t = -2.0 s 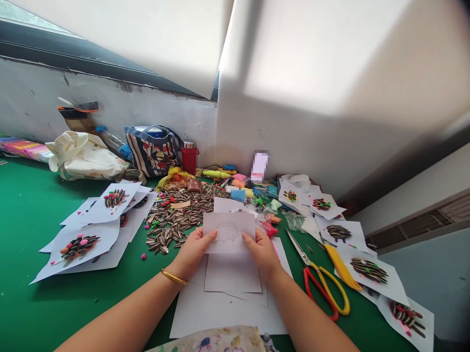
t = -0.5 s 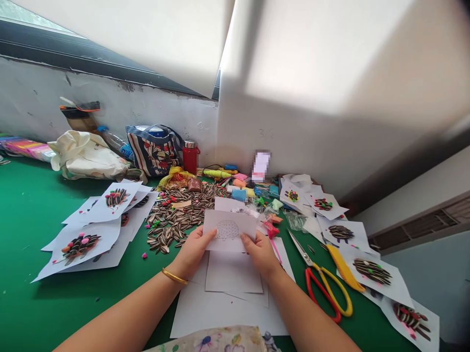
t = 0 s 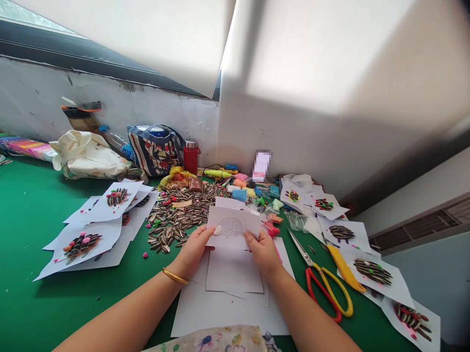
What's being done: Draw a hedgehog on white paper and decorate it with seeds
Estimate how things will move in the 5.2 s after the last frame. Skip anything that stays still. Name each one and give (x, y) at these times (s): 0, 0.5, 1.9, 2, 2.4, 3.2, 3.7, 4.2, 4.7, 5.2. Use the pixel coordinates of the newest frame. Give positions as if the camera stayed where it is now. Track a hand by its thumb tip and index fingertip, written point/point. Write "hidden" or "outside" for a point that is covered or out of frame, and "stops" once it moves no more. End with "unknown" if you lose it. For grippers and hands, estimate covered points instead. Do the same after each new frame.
left hand: (217, 227)/(221, 225) (218, 228)/(222, 225) (218, 229)/(216, 228) (218, 229)/(216, 227) (215, 228)/(215, 226) (218, 230)/(216, 229) (218, 231)/(217, 228) (215, 227)/(213, 225) (210, 224)/(210, 222) (216, 227)/(219, 229)

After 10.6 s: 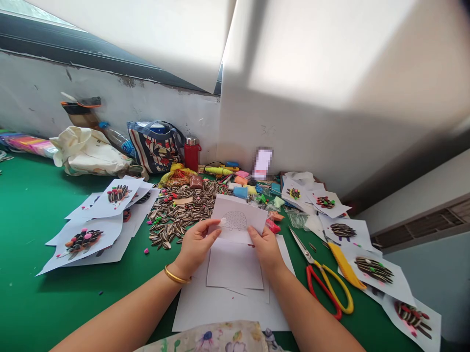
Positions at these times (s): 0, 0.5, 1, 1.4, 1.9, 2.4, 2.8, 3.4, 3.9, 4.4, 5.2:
left hand: (219, 231)/(219, 222) (220, 231)/(219, 222) (220, 232)/(221, 221) (221, 232)/(221, 220) (220, 229)/(219, 222) (217, 227)/(217, 225) (217, 228)/(213, 217) (218, 226)/(210, 209) (218, 225)/(209, 208) (220, 227)/(212, 210) (213, 221)/(215, 217)

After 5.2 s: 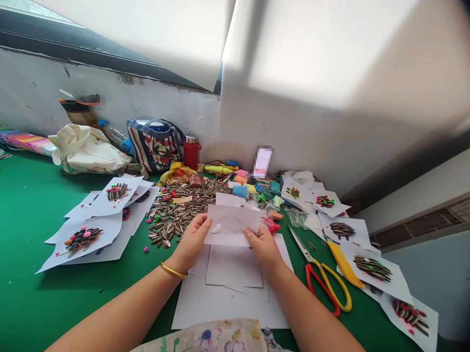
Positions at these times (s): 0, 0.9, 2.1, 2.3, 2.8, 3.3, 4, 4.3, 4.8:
small white paper with hedgehog drawing: (231, 226) (238, 255) (233, 256) stops
small plastic bag of black clay: (253, 206) (253, 206) (255, 205) (238, 231) (233, 238) (231, 239) (233, 242) stops
left hand: (213, 220)/(215, 216) (219, 243)/(229, 233) (222, 234)/(228, 231) (225, 234)/(225, 230) (223, 236)/(226, 234) (227, 240)/(230, 234) (227, 240)/(231, 238) stops
right hand: (244, 230)/(240, 228) (249, 240)/(254, 243) (260, 209)/(259, 211) (243, 233)/(242, 235) (233, 244)/(232, 237) (237, 239)/(233, 239) (234, 240)/(231, 242) stops

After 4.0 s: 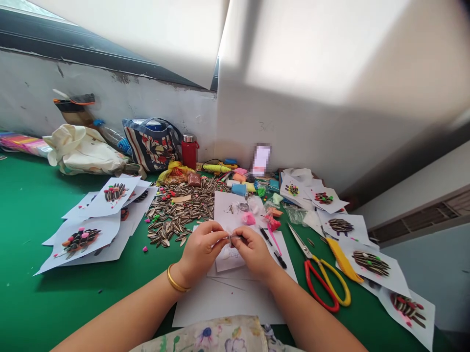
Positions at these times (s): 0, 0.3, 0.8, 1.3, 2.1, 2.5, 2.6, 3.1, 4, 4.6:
small white paper with hedgehog drawing: (231, 253) (231, 253) (231, 253) (231, 253) (233, 247) (232, 242) stops
small plastic bag of black clay: (232, 241) (233, 242) (232, 242) (234, 242) (239, 240) (240, 233) stops
left hand: (226, 238)/(230, 236) (227, 239)/(230, 238) (225, 238)/(229, 238) (223, 237)/(226, 239) (220, 226)/(218, 231) (220, 226)/(218, 229) (219, 226)/(218, 229) (220, 227)/(219, 230) (219, 225)/(219, 234) (221, 227)/(220, 233)
right hand: (233, 239)/(230, 240) (233, 239)/(230, 243) (232, 238)/(231, 240) (233, 237)/(233, 239) (237, 232)/(239, 235) stops

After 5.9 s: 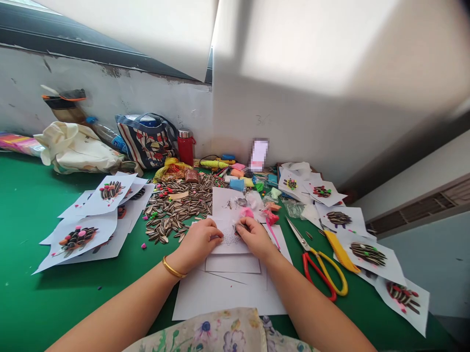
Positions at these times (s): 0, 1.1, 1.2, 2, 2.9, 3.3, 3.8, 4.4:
small plastic bag of black clay: (238, 229) (238, 229) (238, 229) (238, 229) (259, 218) stops
small plastic bag of red clay: (272, 218) (272, 218) (272, 218) (272, 218) (271, 214) (262, 206) (232, 224) (232, 230)
left hand: (222, 239)/(225, 239) (215, 237)/(226, 237) (214, 237)/(225, 236) (213, 235)/(223, 238) (213, 232)/(222, 232) (218, 229)/(223, 225) (222, 231)/(225, 229) (224, 232)/(223, 228)
right hand: (236, 227)/(237, 228) (237, 227)/(237, 228) (237, 227)/(237, 228) (236, 229)/(235, 227) (272, 213)/(272, 211) (265, 211)/(262, 208) (238, 230)/(233, 227) (230, 235)/(231, 230)

